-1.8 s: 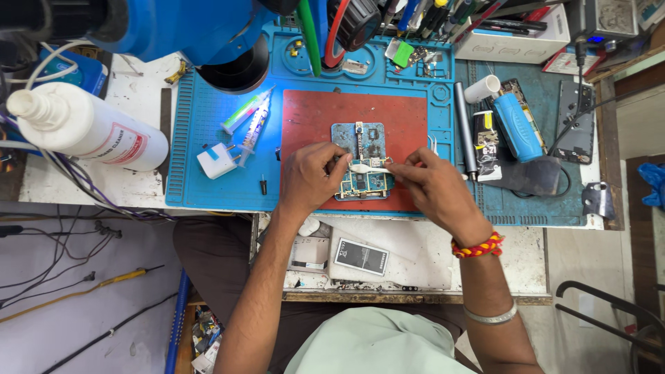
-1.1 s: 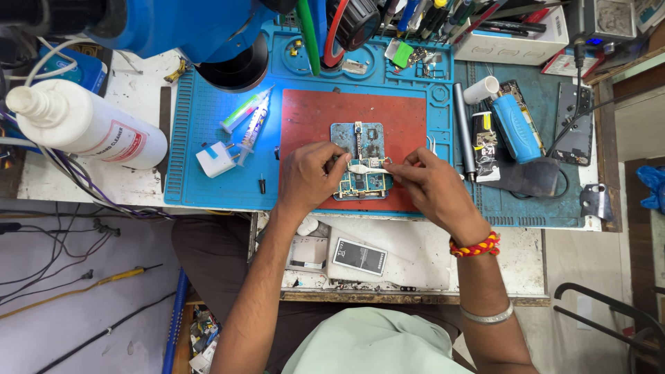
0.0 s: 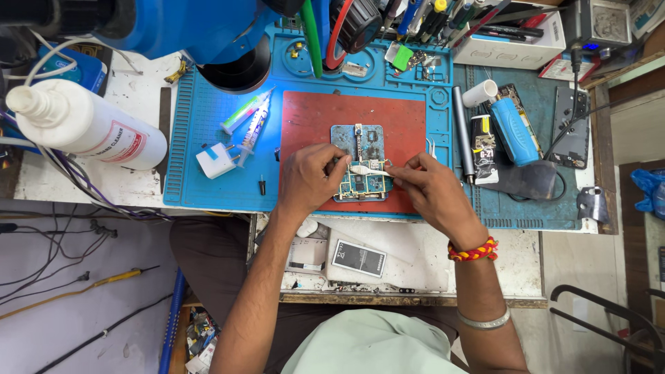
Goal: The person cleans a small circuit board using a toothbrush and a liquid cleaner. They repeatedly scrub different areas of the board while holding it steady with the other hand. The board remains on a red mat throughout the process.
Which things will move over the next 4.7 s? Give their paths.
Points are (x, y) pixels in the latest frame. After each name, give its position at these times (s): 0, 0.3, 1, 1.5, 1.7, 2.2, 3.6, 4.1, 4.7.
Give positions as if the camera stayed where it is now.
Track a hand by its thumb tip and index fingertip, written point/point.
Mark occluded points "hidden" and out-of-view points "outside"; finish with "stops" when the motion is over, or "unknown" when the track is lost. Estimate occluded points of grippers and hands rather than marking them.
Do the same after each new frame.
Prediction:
white and orange toothbrush: (392, 175) (388, 174) (391, 175) (397, 175) (392, 174) (395, 174) (417, 170) (413, 161) (412, 162)
right hand: (403, 182)/(389, 170) (398, 185)/(383, 169) (399, 183)/(385, 169) (403, 184)/(392, 170) (398, 183)/(388, 169) (400, 182)/(388, 168) (405, 183)/(385, 163) (380, 169)/(383, 162) (380, 171)/(383, 162)

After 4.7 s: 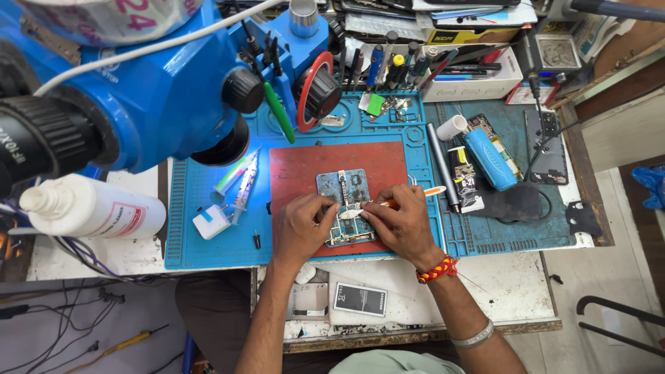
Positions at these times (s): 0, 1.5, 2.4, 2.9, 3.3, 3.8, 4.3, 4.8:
left hand: (338, 207)/(330, 206) (337, 208)/(328, 208) (323, 208)/(324, 202) (323, 214)/(323, 209) (321, 214)/(321, 207) (318, 212)/(318, 206) (323, 216)/(323, 211) (324, 215)/(322, 209)

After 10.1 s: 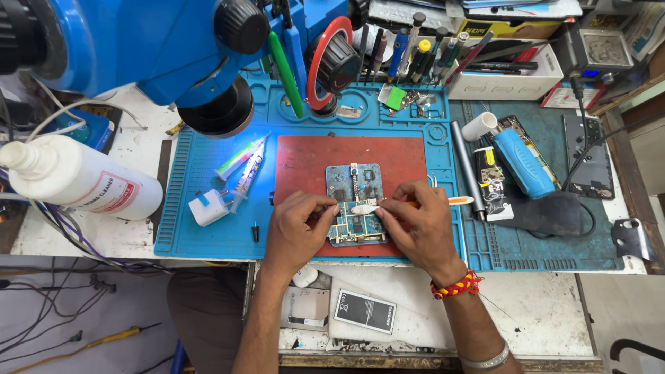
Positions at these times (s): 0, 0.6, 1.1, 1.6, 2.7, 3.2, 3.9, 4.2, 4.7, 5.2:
left hand: (336, 209)/(333, 203) (338, 210)/(335, 204) (330, 204)/(333, 196) (320, 201)/(331, 190) (321, 203)/(331, 194) (322, 204)/(332, 194) (323, 204)/(333, 194) (333, 206)/(335, 194) stops
right hand: (379, 215)/(381, 205) (379, 216)/(380, 207) (393, 208)/(389, 196) (392, 216)/(387, 208) (386, 216)/(385, 211) (384, 219)/(384, 216) (394, 212)/(391, 208) stops

